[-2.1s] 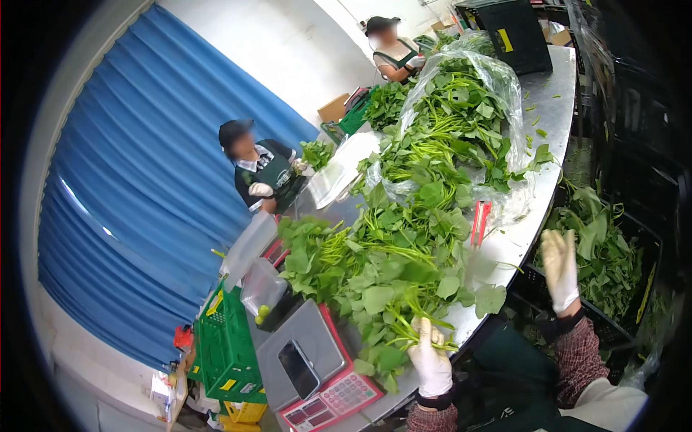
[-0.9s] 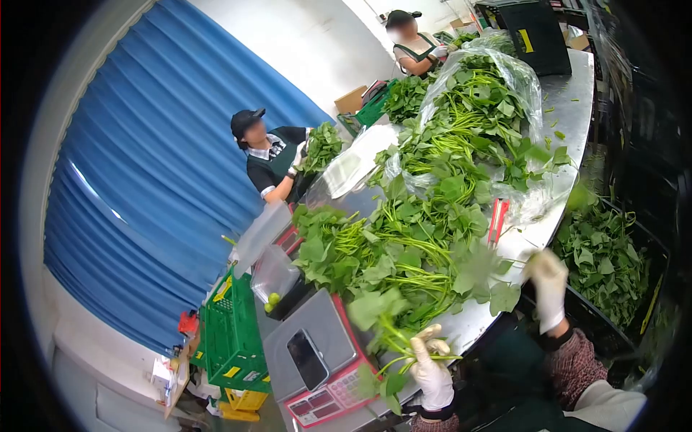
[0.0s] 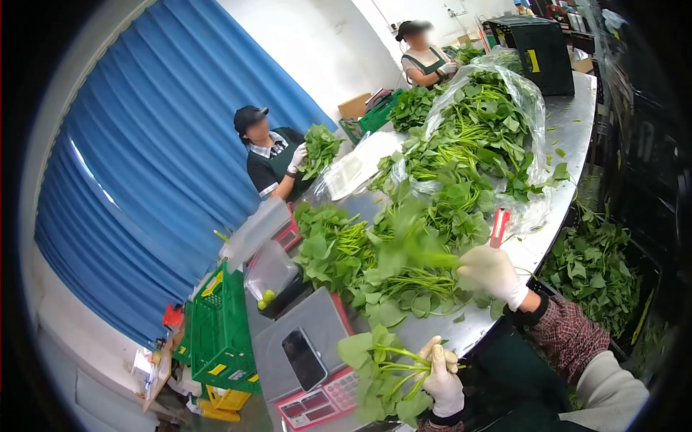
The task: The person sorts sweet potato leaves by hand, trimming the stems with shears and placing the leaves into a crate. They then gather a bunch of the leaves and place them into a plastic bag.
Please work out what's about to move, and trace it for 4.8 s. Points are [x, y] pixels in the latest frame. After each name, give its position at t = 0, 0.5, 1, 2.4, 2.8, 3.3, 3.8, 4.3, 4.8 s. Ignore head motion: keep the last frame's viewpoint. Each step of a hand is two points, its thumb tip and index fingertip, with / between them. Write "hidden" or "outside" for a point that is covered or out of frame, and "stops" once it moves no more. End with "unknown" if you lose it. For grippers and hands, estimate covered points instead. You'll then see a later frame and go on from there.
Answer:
bunch of sweet potato leaves: [387, 369] [415, 328] [426, 314] [449, 306] [417, 319] [424, 312] [424, 316] [410, 323] [435, 307]
left hand: [436, 347]/[435, 339] [453, 315]/[447, 309] [450, 315]/[451, 313] [473, 317]/[469, 309] [437, 318]/[446, 311] [459, 319]/[456, 307] [438, 318]/[446, 311] [413, 320]/[423, 312] [477, 314]/[483, 318]
right hand: [460, 276]/[461, 268] [479, 320]/[479, 309] [490, 312]/[487, 307] [495, 310]/[484, 294] [561, 244]/[552, 240] [480, 330]/[476, 316] [479, 345]/[469, 333] [514, 302]/[514, 295] [492, 333]/[489, 300]

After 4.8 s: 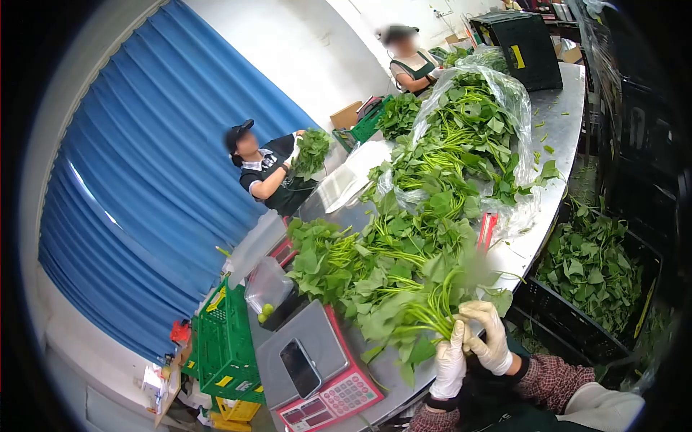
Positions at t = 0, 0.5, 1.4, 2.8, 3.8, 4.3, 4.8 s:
bunch of sweet potato leaves: [416, 318] [411, 335] [414, 358] [403, 346] [395, 350] [402, 340] [416, 330]
left hand: [459, 323]/[465, 326] [459, 334]/[464, 337] [452, 338]/[449, 335] [449, 343]/[455, 343] [428, 336]/[439, 330] [422, 332]/[430, 322] [446, 334]/[447, 322]
right hand: [468, 343]/[467, 310] [466, 332]/[470, 327] [443, 316]/[439, 301] [450, 336]/[446, 321] [462, 335]/[466, 332] [567, 250]/[560, 249] [449, 329]/[449, 330]

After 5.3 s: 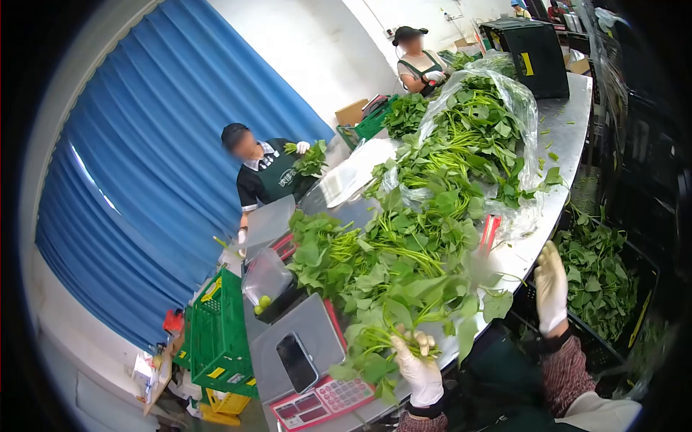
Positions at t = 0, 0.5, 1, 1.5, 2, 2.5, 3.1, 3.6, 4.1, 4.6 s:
bunch of sweet potato leaves: [394, 337] [369, 350] [374, 358] [377, 359] [381, 356] [366, 346] [392, 329] [411, 330] [403, 331] [378, 350]
left hand: [404, 336]/[409, 327] [410, 346]/[396, 329] [389, 336]/[394, 325] [405, 331]/[399, 324] [415, 322]/[409, 315] [415, 312]/[408, 304] [438, 326]/[434, 310] [452, 325]/[452, 314] [457, 329]/[452, 316] [397, 339]/[399, 332]
right hand: [543, 263]/[539, 251] [432, 278]/[433, 273] [455, 263]/[456, 254] [456, 258]/[455, 253] [440, 294]/[457, 284] [399, 294]/[408, 283] [445, 336]/[443, 330] [551, 262]/[541, 258] [463, 341]/[467, 334] [480, 288]/[479, 275]

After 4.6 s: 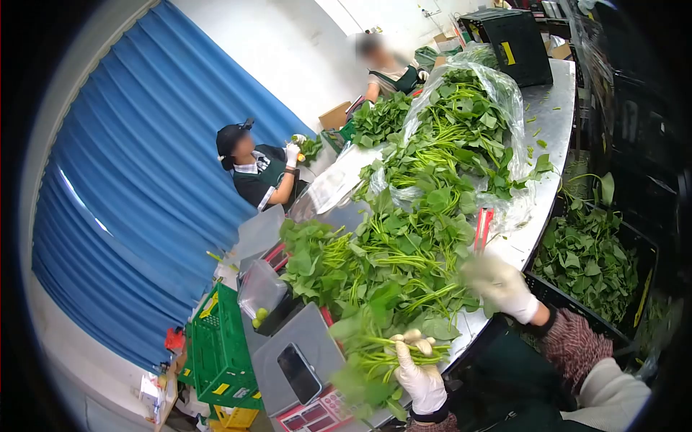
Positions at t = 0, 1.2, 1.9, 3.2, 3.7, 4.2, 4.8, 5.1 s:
bunch of sweet potato leaves: [378, 356] [395, 327] [445, 288] [419, 303] [372, 345] [366, 357] [420, 320] [421, 311]
left hand: [397, 344]/[399, 336] [434, 312]/[433, 304] [472, 299]/[478, 291] [442, 314]/[445, 308] [410, 337]/[410, 325] [408, 334]/[407, 329] [466, 312]/[459, 310] [466, 312]/[458, 308]
right hand: [478, 284]/[476, 271] [462, 319]/[469, 311] [517, 293]/[505, 305] [471, 336]/[469, 325] [424, 284]/[431, 278] [440, 260]/[443, 266] [467, 294]/[466, 296] [473, 284]/[472, 276]

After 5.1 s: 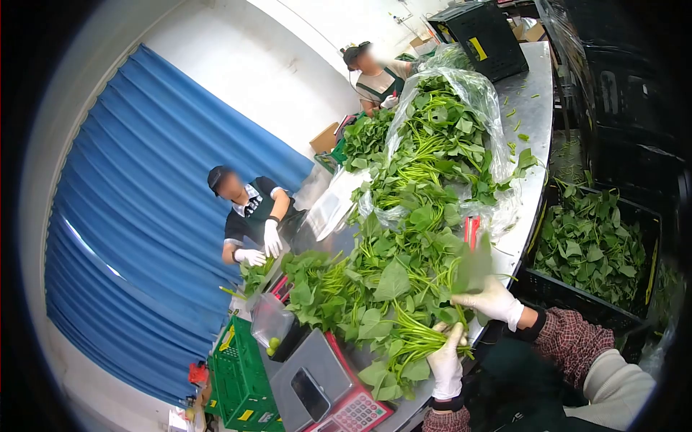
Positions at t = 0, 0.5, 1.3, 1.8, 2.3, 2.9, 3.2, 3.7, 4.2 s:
bunch of sweet potato leaves: [411, 328] [403, 332] [395, 338] [432, 328] [408, 327] [391, 332] [380, 342] [360, 356] [388, 348]
left hand: [454, 326]/[448, 321] [443, 326]/[440, 318] [418, 327]/[424, 322] [458, 329]/[475, 326] [434, 336]/[444, 326] [411, 353]/[425, 345] [412, 361]/[420, 354] [392, 349]/[391, 337] [434, 342]/[433, 335]
right hand: [456, 299]/[456, 291] [455, 328]/[447, 313] [525, 248]/[520, 245] [475, 273]/[464, 278] [512, 284]/[507, 283] [448, 328]/[439, 324] [412, 353]/[403, 343] [414, 269]/[418, 262] [428, 314]/[408, 309]

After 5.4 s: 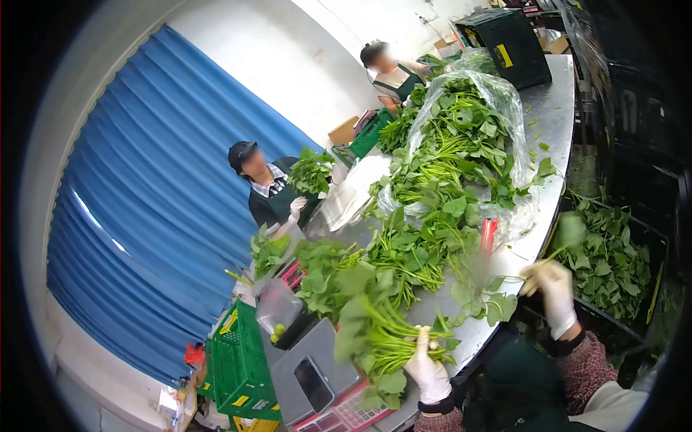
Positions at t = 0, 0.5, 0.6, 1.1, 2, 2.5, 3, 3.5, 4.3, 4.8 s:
bunch of sweet potato leaves: [387, 335] [404, 323] [411, 323] [407, 334] [403, 328] [405, 332] [409, 327] [413, 325] [412, 333] [420, 331]
left hand: [424, 330]/[416, 330] [448, 326]/[444, 322] [440, 326]/[437, 323] [464, 330]/[451, 327] [439, 330]/[439, 327] [459, 331]/[446, 324] [454, 330]/[444, 317] [446, 326]/[454, 322] [452, 328]/[449, 319] [465, 334]/[465, 332]
right hand: [536, 270]/[526, 277] [475, 328]/[474, 330] [507, 300]/[504, 300] [458, 326]/[464, 318] [462, 319]/[458, 314] [454, 325]/[452, 315] [450, 317]/[451, 314] [484, 318]/[485, 314] [445, 316]/[439, 302] [460, 331]/[447, 326]

